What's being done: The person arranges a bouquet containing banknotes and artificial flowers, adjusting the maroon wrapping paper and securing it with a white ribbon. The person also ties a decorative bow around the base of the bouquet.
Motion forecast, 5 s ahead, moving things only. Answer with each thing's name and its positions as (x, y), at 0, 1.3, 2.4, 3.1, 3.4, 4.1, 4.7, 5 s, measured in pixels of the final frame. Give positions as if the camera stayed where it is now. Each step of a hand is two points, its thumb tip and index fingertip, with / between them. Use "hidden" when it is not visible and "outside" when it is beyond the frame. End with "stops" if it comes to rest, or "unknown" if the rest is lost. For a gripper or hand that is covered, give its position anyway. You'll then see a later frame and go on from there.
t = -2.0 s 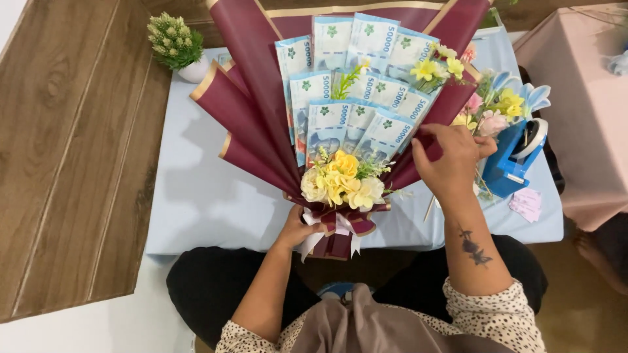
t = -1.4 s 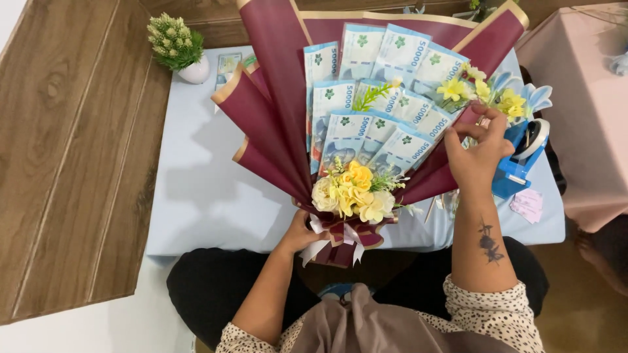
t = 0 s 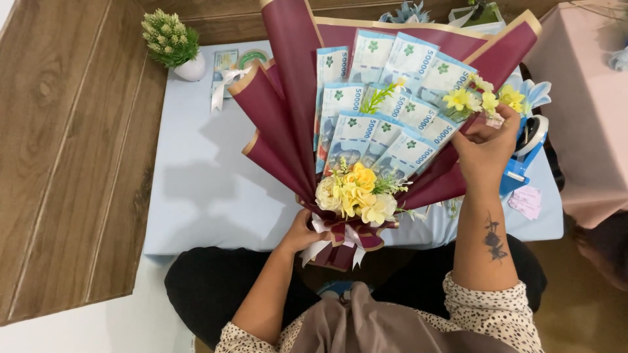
maroon-wrapped banknote and flower bouquet: (371, 139) (382, 154) (351, 140) (355, 144) (375, 156) (352, 190) (365, 140) (340, 145)
left hand: (333, 231)/(328, 204) (347, 255)/(340, 218) (337, 232)/(330, 206) (275, 176)/(312, 155) (210, 145)/(264, 125) (266, 173)/(257, 154) (298, 212)/(295, 197) (360, 228)/(346, 205)
right hand: (452, 127)/(492, 111) (526, 72)/(565, 53) (425, 215)/(401, 200) (380, 241)/(385, 221) (419, 246)/(421, 219) (432, 252)/(426, 225) (399, 231)/(402, 212) (381, 238)/(384, 211)

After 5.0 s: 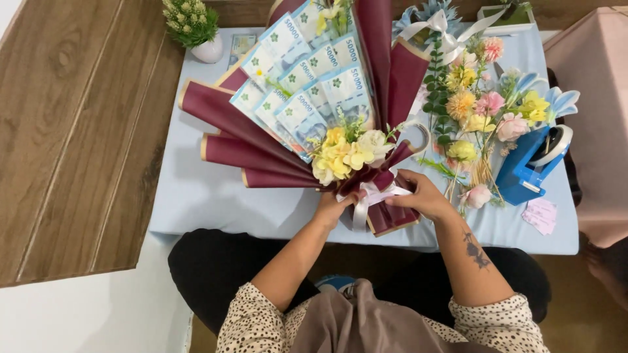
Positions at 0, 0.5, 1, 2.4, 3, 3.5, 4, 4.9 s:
maroon-wrapped banknote and flower bouquet: (322, 118) (294, 114) (288, 114) (302, 134) (295, 132) (299, 132) (299, 131) (308, 130)
left hand: (366, 198)/(350, 177) (341, 183)/(332, 167) (355, 190)/(347, 176) (379, 222)/(373, 183) (379, 226)/(378, 197) (369, 233)/(375, 199) (374, 228)/(372, 201) (372, 238)/(377, 210)
right hand: (382, 206)/(383, 176) (406, 189)/(394, 162) (372, 212)/(380, 169) (328, 149)/(326, 150) (303, 116)/(314, 82) (285, 186)/(282, 182) (355, 98)/(368, 95) (393, 43)/(396, 56)

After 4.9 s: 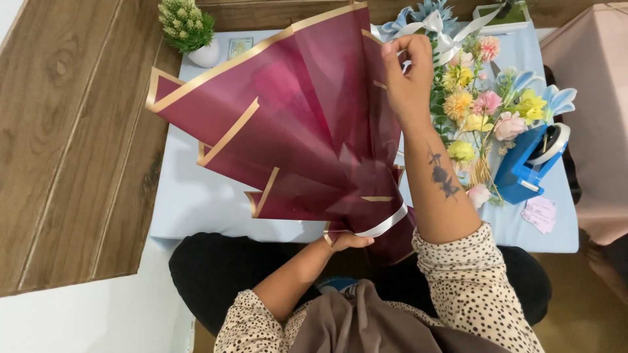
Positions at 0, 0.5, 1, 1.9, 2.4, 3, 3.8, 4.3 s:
maroon-wrapped banknote and flower bouquet: (304, 132) (304, 132) (306, 134) (295, 137) (260, 149) (339, 118) (378, 104) (372, 115)
left hand: (371, 240)/(376, 211) (375, 241)/(378, 229) (381, 238)/(382, 215) (380, 230)/(375, 221) (380, 205)/(362, 200) (349, 213)/(322, 173) (363, 213)/(350, 170) (362, 217)/(355, 176)
right hand: (386, 45)/(390, 57) (317, 94)/(324, 96) (357, 88)/(342, 71) (341, 151)/(340, 152) (356, 230)/(374, 184) (371, 229)/(371, 187) (457, 128)/(574, 82) (445, 131)/(453, 128)

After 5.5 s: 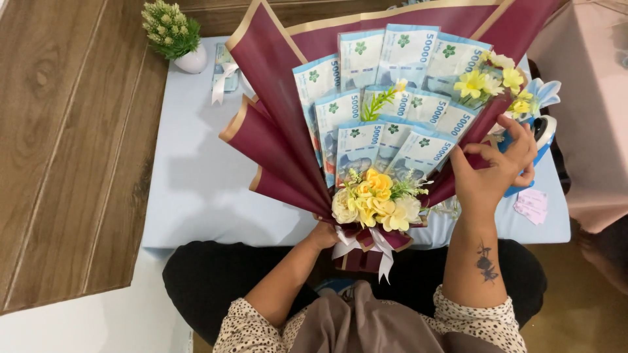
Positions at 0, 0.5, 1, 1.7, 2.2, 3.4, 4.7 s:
maroon-wrapped banknote and flower bouquet: (383, 145) (378, 146) (374, 149) (361, 159) (365, 164) (372, 170) (355, 155)
right hand: (458, 137)/(457, 152) (462, 137)/(463, 145) (461, 131)/(467, 150) (460, 137)/(463, 147) (472, 121)/(485, 132) (446, 198)/(457, 206) (494, 231)/(503, 212)

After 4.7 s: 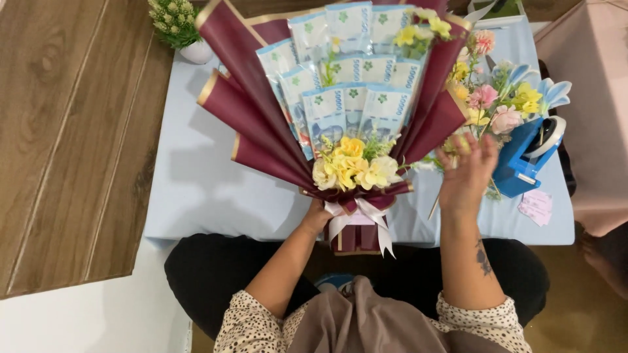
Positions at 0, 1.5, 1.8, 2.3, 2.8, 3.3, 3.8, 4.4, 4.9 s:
maroon-wrapped banknote and flower bouquet: (348, 118) (358, 126) (342, 119) (350, 116) (359, 108) (345, 120) (375, 110) (378, 119) (378, 120)
left hand: (347, 211)/(338, 175) (363, 210)/(344, 180) (352, 204)/(336, 176) (350, 204)/(331, 177) (358, 202)/(338, 169) (338, 224)/(323, 183) (338, 208)/(339, 206) (323, 222)/(324, 203) (356, 231)/(349, 214)
right hand: (480, 148)/(489, 136) (354, 221)/(364, 188) (397, 235)/(386, 215) (386, 215)/(390, 203) (355, 221)/(384, 179) (359, 230)/(373, 188) (370, 219)/(385, 188) stops

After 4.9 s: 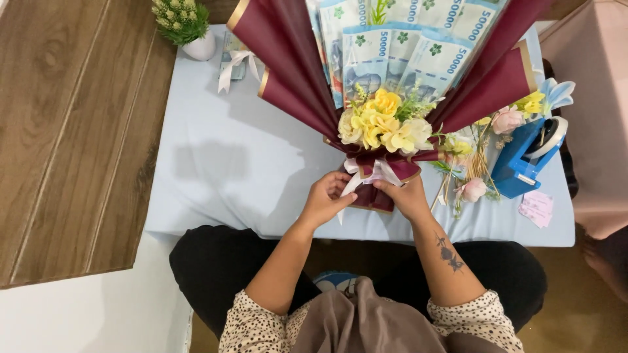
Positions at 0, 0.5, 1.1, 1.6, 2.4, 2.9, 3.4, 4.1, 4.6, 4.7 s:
maroon-wrapped banknote and flower bouquet: (394, 76) (391, 73) (364, 69) (361, 59) (335, 56) (331, 52) (344, 56) (337, 59) (333, 53) (335, 53)
left hand: (356, 197)/(350, 179) (343, 200)/(337, 152) (342, 205)/(338, 156) (345, 194)/(334, 145) (350, 184)/(326, 138) (351, 185)/(326, 138) (354, 185)/(328, 140) (359, 188)/(332, 141) (354, 188)/(331, 138) (352, 186)/(329, 139)
right hand: (370, 183)/(390, 151) (368, 186)/(385, 153) (417, 163)/(403, 161) (424, 166)/(400, 155) (410, 163)/(416, 158) (385, 176)/(388, 175) (397, 171)/(408, 164) (360, 186)/(361, 198) (381, 174)/(387, 170) (387, 171)/(388, 173)

